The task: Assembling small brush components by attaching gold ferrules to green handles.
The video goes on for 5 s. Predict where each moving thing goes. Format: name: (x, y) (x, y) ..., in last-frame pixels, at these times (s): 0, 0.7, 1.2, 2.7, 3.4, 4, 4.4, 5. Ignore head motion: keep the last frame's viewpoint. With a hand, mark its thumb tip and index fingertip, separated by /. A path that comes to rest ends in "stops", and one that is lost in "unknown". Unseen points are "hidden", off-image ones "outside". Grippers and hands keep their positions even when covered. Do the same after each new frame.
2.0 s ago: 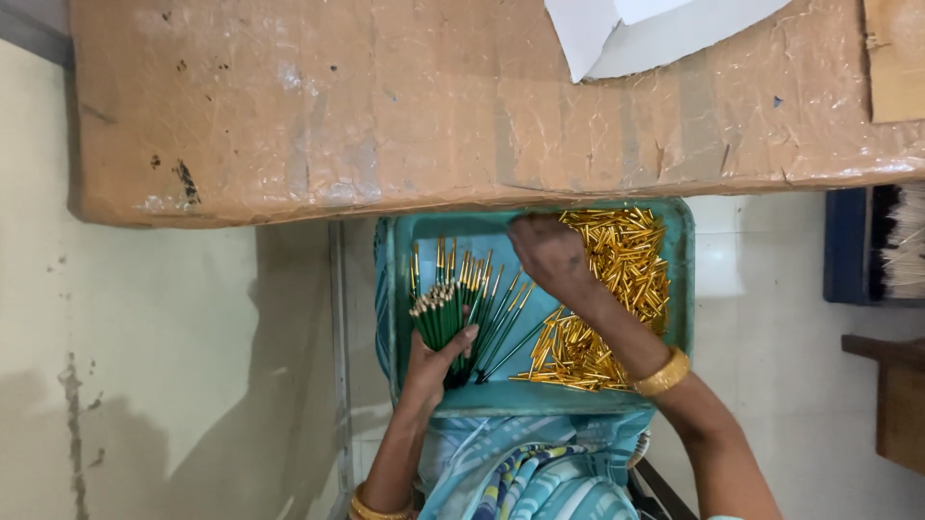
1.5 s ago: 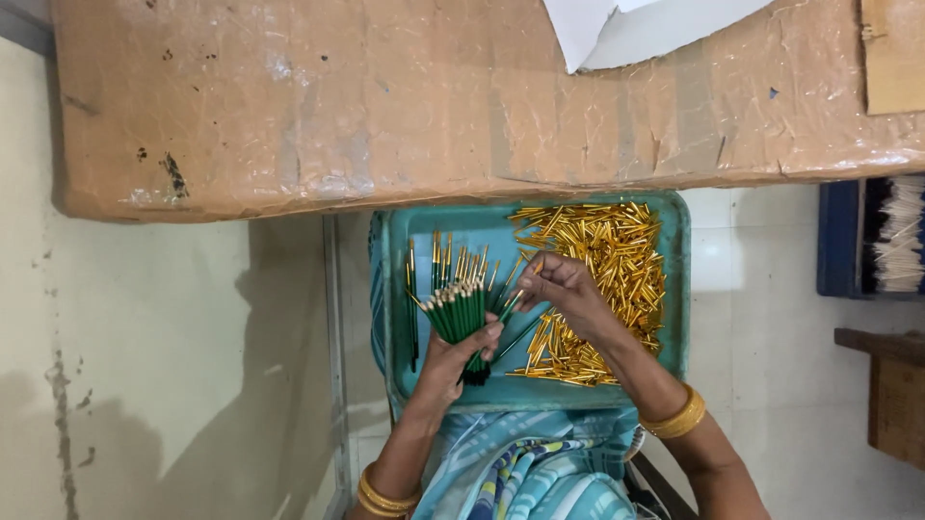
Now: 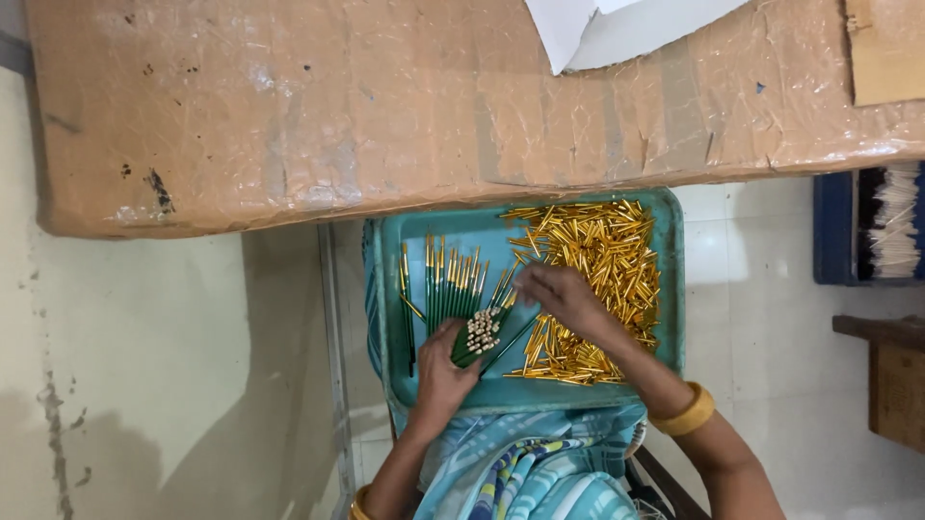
bundle of green brush handles: (476, 339) (450, 316) (478, 334) (475, 345) (505, 363) (445, 333) (463, 334) (436, 346)
gold ferrule: hidden (514, 281) (508, 299) hidden hidden hidden hidden hidden
gold ferrule: hidden hidden hidden hidden hidden (526, 255) (529, 308) hidden
left hand: (488, 345)/(476, 325) (481, 329)/(482, 317) (489, 342)/(482, 328) (505, 362)/(508, 349) (492, 378)/(493, 346) (479, 349)/(477, 330) (495, 347)/(496, 340) (464, 353)/(462, 344)
right hand: (519, 281)/(521, 284) (526, 264)/(522, 268) (516, 287)/(517, 290) (562, 293)/(556, 298) (524, 279)/(524, 266) (539, 263)/(537, 260) (537, 288)/(535, 296) (508, 252)/(506, 245)

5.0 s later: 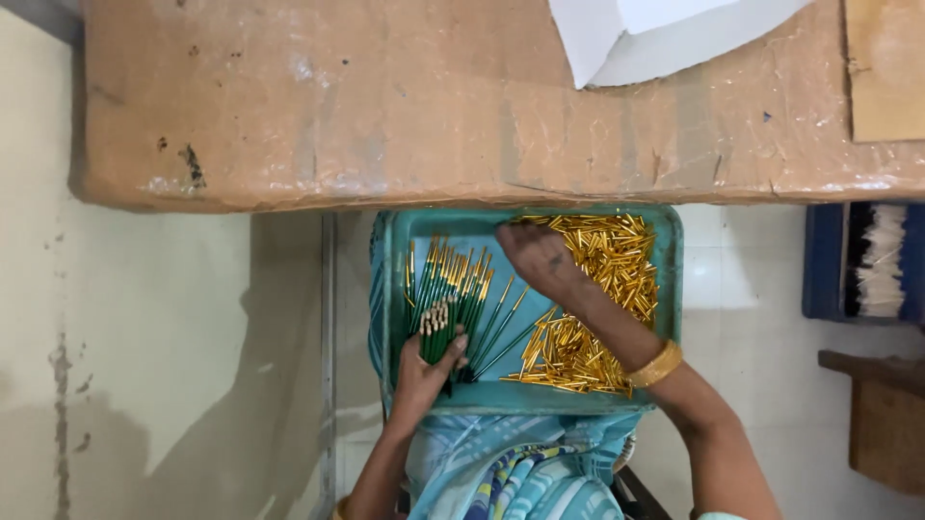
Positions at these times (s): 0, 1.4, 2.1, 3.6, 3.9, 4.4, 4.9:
bundle of green brush handles: (437, 332) (455, 318) (485, 337) (479, 330) (455, 331) (464, 313) (486, 343)
gold ferrule: hidden hidden hidden hidden hidden (530, 286) (512, 268)
left hand: (464, 341)/(462, 333) (487, 330)/(486, 315) (486, 349)/(481, 326) (492, 335)/(479, 316) (476, 343)/(470, 333) (496, 327)/(497, 317) (480, 357)/(473, 325)
right hand: (512, 248)/(510, 241) (529, 252)/(530, 251) (523, 274)/(520, 272) (516, 274)/(516, 275) (524, 241)/(520, 227) (543, 267)/(538, 272) (516, 280)/(516, 280)

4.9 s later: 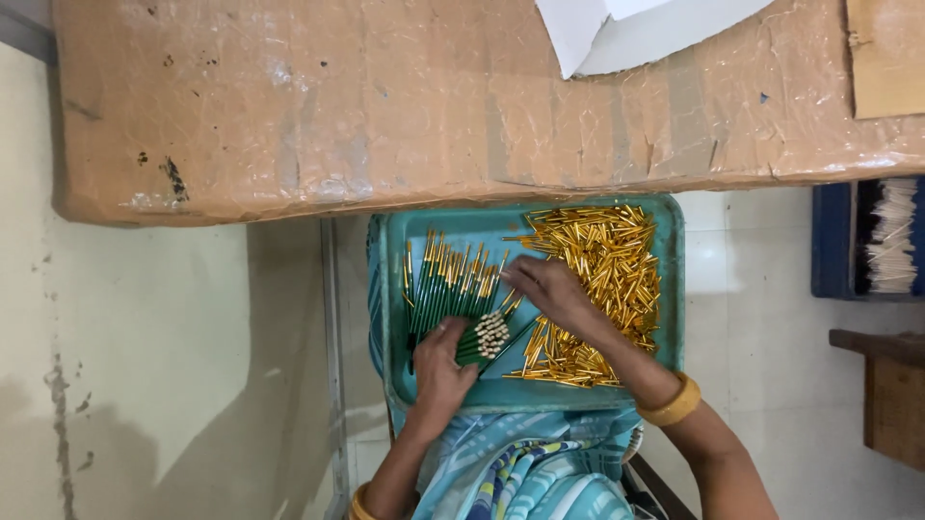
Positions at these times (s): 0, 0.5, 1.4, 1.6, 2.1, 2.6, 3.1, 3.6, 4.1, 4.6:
bundle of green brush handles: (481, 341) (446, 321) (458, 337) (447, 329) (461, 317) (466, 347) (435, 331) (464, 316) (465, 321) (475, 327)
left hand: (476, 355)/(467, 324) (478, 335)/(478, 321) (477, 346)/(468, 339) (471, 338)/(472, 330) (493, 328)/(496, 320) (478, 356)/(466, 335) (469, 337)/(469, 327) (495, 327)/(500, 317) (500, 333)/(504, 325) (463, 345)/(462, 304)
right hand: (508, 277)/(510, 276) (515, 256)/(515, 254) (531, 241)/(530, 236) (532, 236)/(526, 223) (536, 275)/(534, 280) (530, 269)/(528, 259) (528, 246)/(529, 234) (539, 271)/(533, 272) (543, 284)/(539, 289) (528, 281)/(518, 281)

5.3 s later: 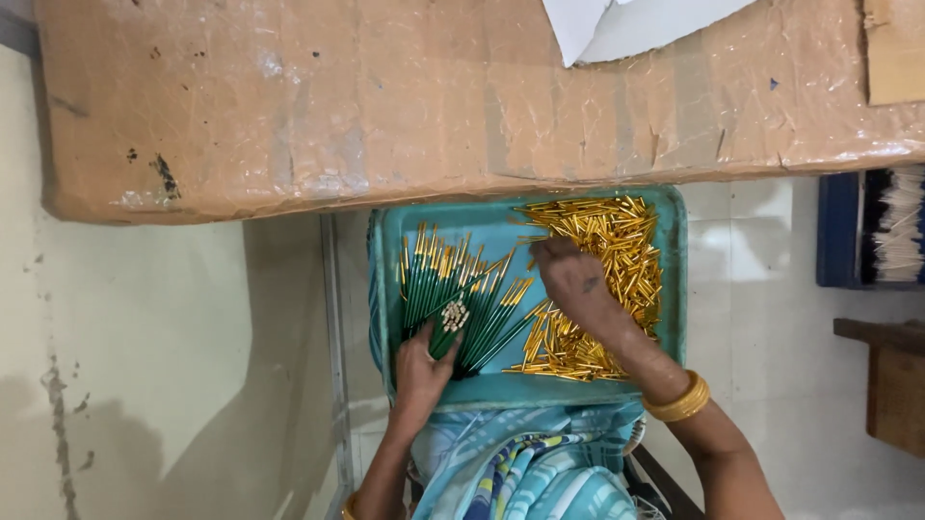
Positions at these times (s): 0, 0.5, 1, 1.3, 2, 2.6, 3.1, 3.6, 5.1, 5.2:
bundle of green brush handles: (447, 329) (456, 319) (459, 330) (459, 342) (448, 312) (470, 330) (475, 340) (402, 303) hidden hidden
gold ferrule: hidden (451, 233) (451, 233) (451, 233) (515, 274) (523, 302) hidden hidden hidden hidden
left hand: (459, 337)/(445, 322) (490, 335)/(493, 321) (495, 336)/(492, 326) (468, 349)/(457, 329) (477, 326)/(482, 308) (498, 340)/(494, 328) (478, 352)/(463, 326) (436, 316)/(430, 300) (488, 428)/(486, 384) (503, 490)/(500, 432)
right hand: (547, 269)/(536, 257) (542, 269)/(538, 273) (535, 284)/(536, 287) (470, 253)/(475, 242) (524, 260)/(520, 263) (531, 284)/(531, 294) (527, 281)/(528, 264) (555, 272)/(559, 267) unknown

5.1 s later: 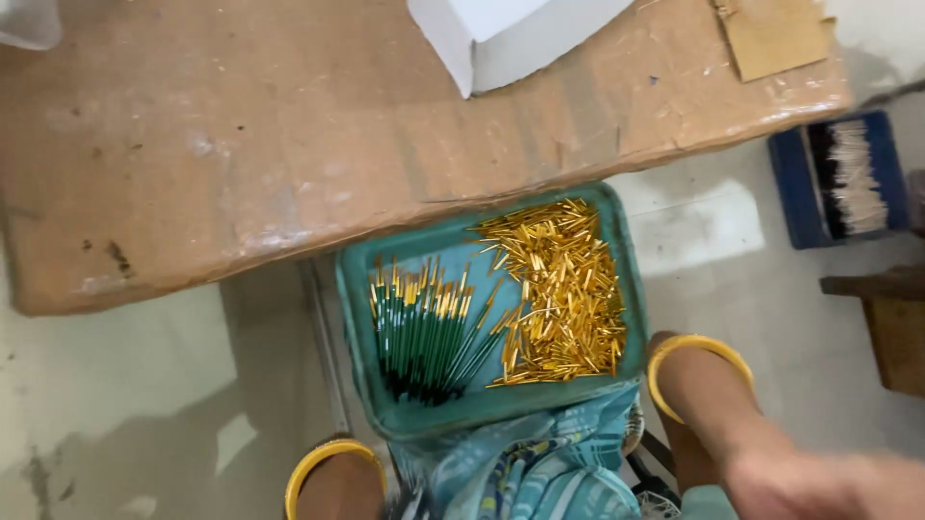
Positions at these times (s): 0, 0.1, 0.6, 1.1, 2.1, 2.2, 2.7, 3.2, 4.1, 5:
bundle of green brush handles: hidden hidden hidden hidden (415, 354) (414, 353) (438, 371) (406, 373) (449, 379) (424, 362)
gold ferrule: hidden hidden hidden hidden (482, 295) (480, 306) (489, 326) hidden hidden hidden
left hand: (417, 428)/(402, 388) (407, 465)/(388, 414) (445, 323)/(441, 304) (416, 486)/(410, 447) (444, 362)/(445, 345) (445, 360)/(450, 346) (462, 374)/(460, 366) (427, 381)/(430, 372) (446, 392)/(440, 365) (454, 371)/(457, 357)

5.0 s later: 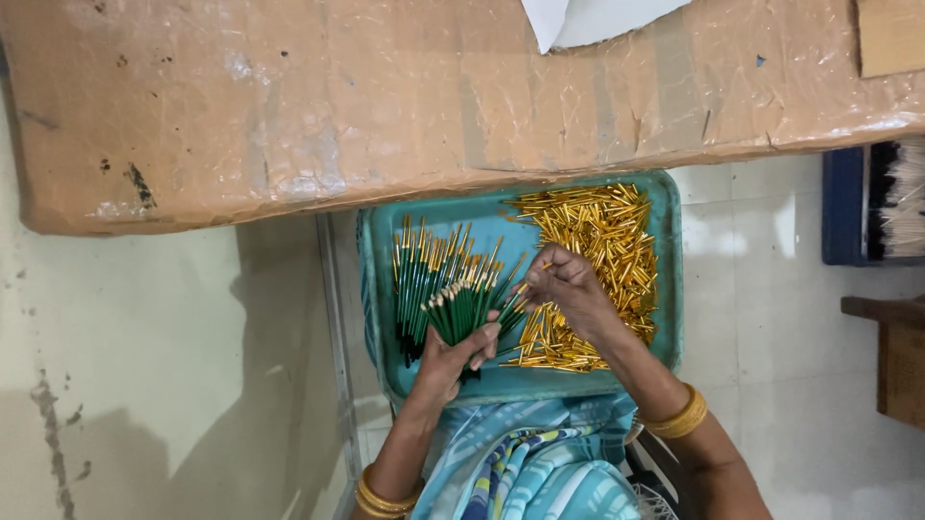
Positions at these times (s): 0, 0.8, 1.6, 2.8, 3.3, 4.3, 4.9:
bundle of green brush handles: (460, 313) (434, 319) (473, 329) (462, 303) (448, 319) (468, 303) (467, 308)
left hand: (490, 328)/(494, 313) (460, 327)/(463, 312) (490, 338)/(491, 318) (493, 319)/(497, 306) (474, 319)/(472, 311) (496, 317)/(496, 304) (490, 323)/(497, 320)
right hand: (534, 270)/(535, 275) (537, 226)/(527, 210) (526, 276)/(526, 281) (541, 261)/(539, 265) (533, 235)/(541, 225) (567, 257)/(562, 259) (574, 262)/(564, 271)

